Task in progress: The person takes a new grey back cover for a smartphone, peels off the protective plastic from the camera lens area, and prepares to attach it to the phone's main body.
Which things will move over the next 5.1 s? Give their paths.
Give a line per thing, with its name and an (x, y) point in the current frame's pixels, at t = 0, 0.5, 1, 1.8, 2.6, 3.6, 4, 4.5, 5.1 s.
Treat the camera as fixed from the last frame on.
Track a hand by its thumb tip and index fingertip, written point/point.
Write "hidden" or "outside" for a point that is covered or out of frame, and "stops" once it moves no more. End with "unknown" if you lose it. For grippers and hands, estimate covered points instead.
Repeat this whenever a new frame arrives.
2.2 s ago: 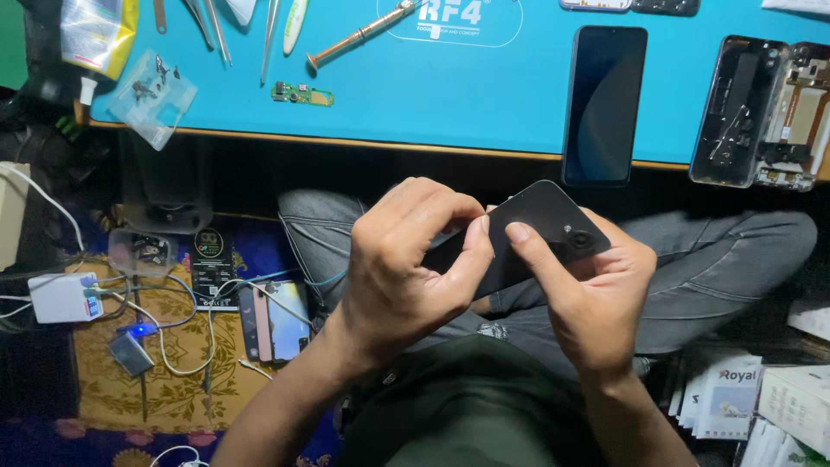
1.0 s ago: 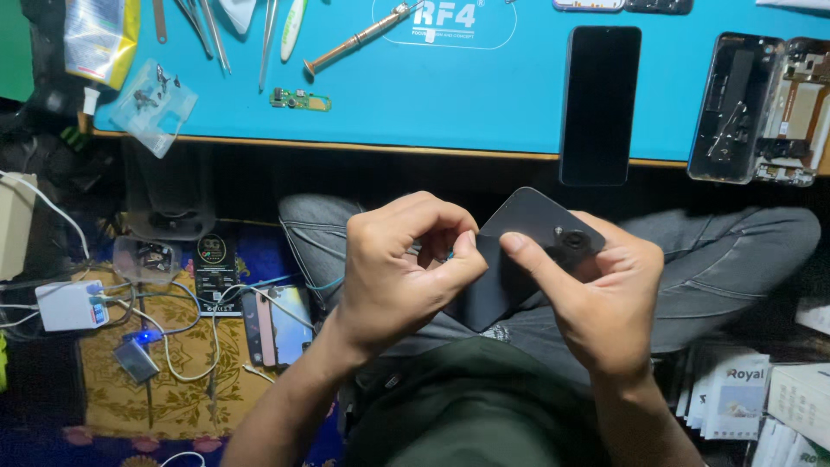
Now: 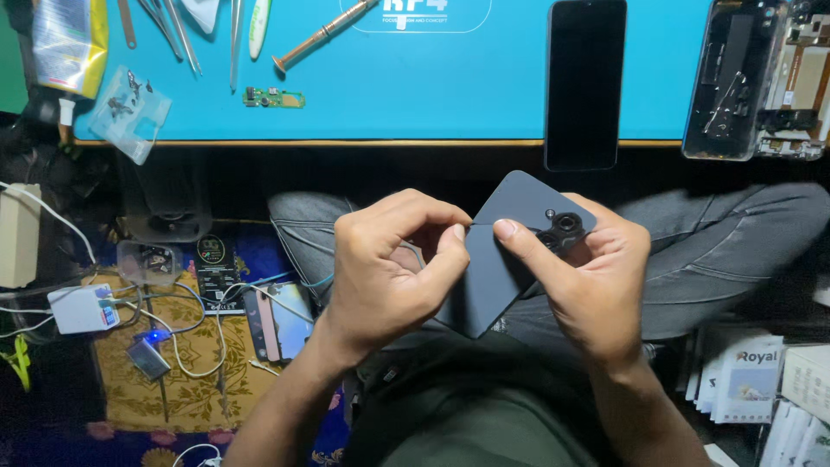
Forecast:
grey smartphone back cover: (508, 250) (506, 245) (513, 252) (510, 252) (529, 243) (546, 223) (558, 226) (540, 240) (537, 235)
left hand: (456, 227)/(468, 230) (456, 220)/(453, 229) (465, 231)/(460, 245) (452, 234)/(461, 237) (478, 218)/(469, 232) (429, 238)/(448, 242) (471, 216)/(478, 219) (468, 222)/(474, 221) (465, 218)/(468, 220)
right hand: (501, 223)/(514, 230) (497, 223)/(510, 216) (505, 232)/(522, 222) (502, 228)/(517, 220) (505, 221)/(518, 232) (528, 186)/(530, 194) (537, 209)/(610, 246) (506, 214)/(518, 201) (509, 210)/(525, 205)

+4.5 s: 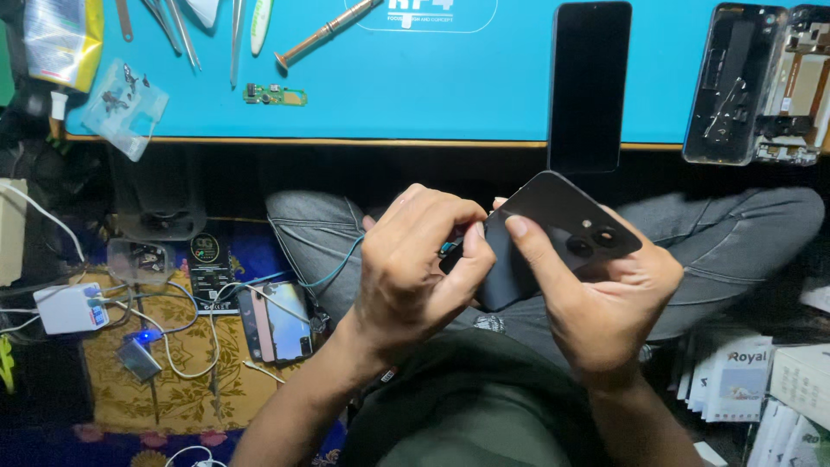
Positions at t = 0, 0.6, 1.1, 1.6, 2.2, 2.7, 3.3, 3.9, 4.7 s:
grey smartphone back cover: (547, 243) (545, 237) (566, 226) (552, 239) (554, 220) (541, 230) (568, 215) (551, 234) (550, 234)
right hand: (513, 216)/(525, 203) (515, 212)/(531, 207) (545, 194)/(551, 193) (520, 215)/(530, 202) (511, 221)/(517, 204) (504, 232)/(517, 220) (524, 218)/(531, 212) (505, 233)/(520, 215) (506, 233)/(523, 232)

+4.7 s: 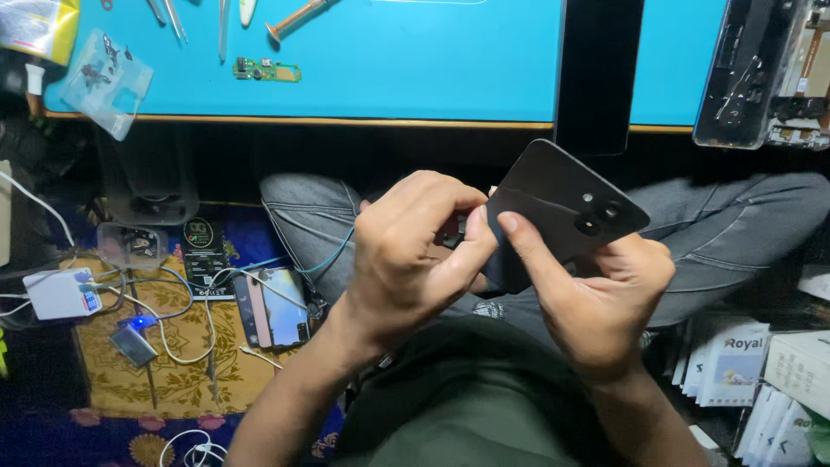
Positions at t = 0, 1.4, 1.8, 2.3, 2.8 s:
grey smartphone back cover: (555, 218) (525, 191) (345, 178) (350, 189) (364, 179)
left hand: (477, 208)/(481, 211) (345, 165)/(347, 151) (189, 165)/(179, 136) (15, 115)/(43, 146) (20, 71)/(36, 41)
right hand: (509, 218)/(526, 216) (500, 186)/(503, 171) (323, 179)/(327, 167) (330, 188)/(336, 168) (346, 177)/(353, 160)

